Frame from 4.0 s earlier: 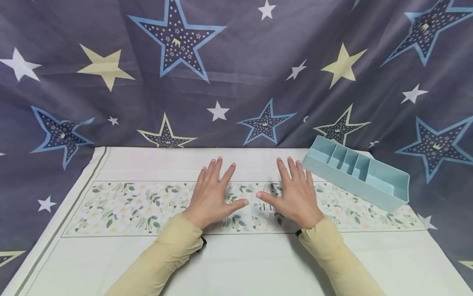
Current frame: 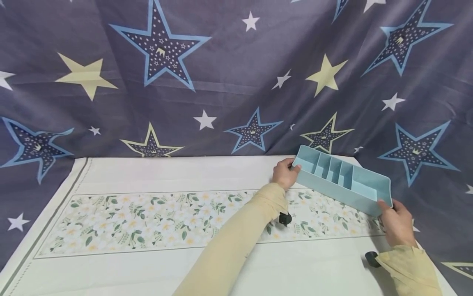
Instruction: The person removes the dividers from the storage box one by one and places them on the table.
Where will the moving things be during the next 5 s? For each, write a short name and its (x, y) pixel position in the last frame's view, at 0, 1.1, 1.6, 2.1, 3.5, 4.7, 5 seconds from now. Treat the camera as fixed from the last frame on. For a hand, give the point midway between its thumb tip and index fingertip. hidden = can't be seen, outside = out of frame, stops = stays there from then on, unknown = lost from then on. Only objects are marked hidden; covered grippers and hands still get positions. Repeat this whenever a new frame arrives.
light blue storage box: (341, 179) (334, 181) (330, 181) (324, 179) (309, 179) (293, 176) (288, 176)
left hand: (290, 161) (283, 165) (279, 167) (273, 167) (259, 169) (243, 170) (238, 169)

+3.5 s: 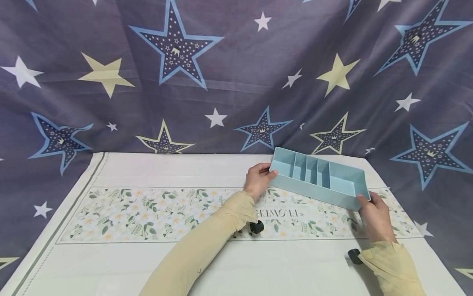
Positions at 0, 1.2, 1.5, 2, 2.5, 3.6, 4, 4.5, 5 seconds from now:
light blue storage box: (318, 178) (302, 176) (297, 175) (292, 174) (286, 173) (271, 172) (266, 172) (259, 172) (254, 171)
left hand: (268, 168) (252, 167) (247, 167) (243, 167) (237, 168) (221, 169) (216, 170) (210, 171) (204, 172)
right hand: (355, 191) (340, 185) (335, 183) (329, 182) (323, 180) (308, 176) (302, 176) (297, 175) (291, 173)

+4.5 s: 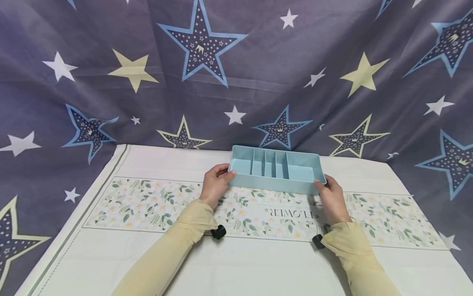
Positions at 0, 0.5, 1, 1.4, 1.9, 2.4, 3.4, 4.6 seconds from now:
light blue storage box: (276, 171) (270, 170) (263, 170) (260, 171) (255, 171) (251, 171) stops
left hand: (227, 168) (221, 168) (214, 169) (211, 170) (206, 170) (201, 171) stops
right hand: (314, 176) (308, 174) (301, 173) (298, 173) (292, 173) (288, 173) stops

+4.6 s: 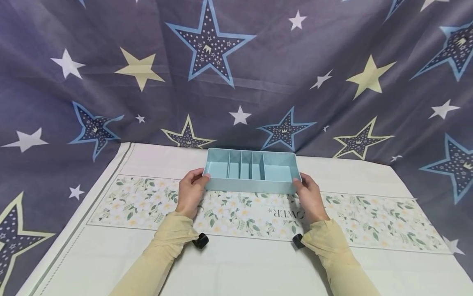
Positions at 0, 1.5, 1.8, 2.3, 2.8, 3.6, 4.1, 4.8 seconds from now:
right hand: (291, 174) (285, 172) (281, 170) (266, 165) (259, 165) stops

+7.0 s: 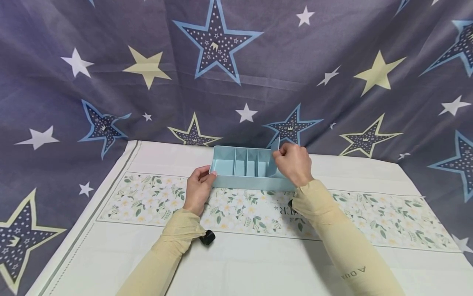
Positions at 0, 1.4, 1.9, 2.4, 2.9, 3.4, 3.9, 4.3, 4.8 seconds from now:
light blue plastic divider: (274, 157) (255, 181) (244, 196) (232, 203) (222, 204) (219, 206) stops
right hand: (273, 155) (256, 179) (246, 192) (233, 199) (224, 201) (220, 204) (220, 205) stops

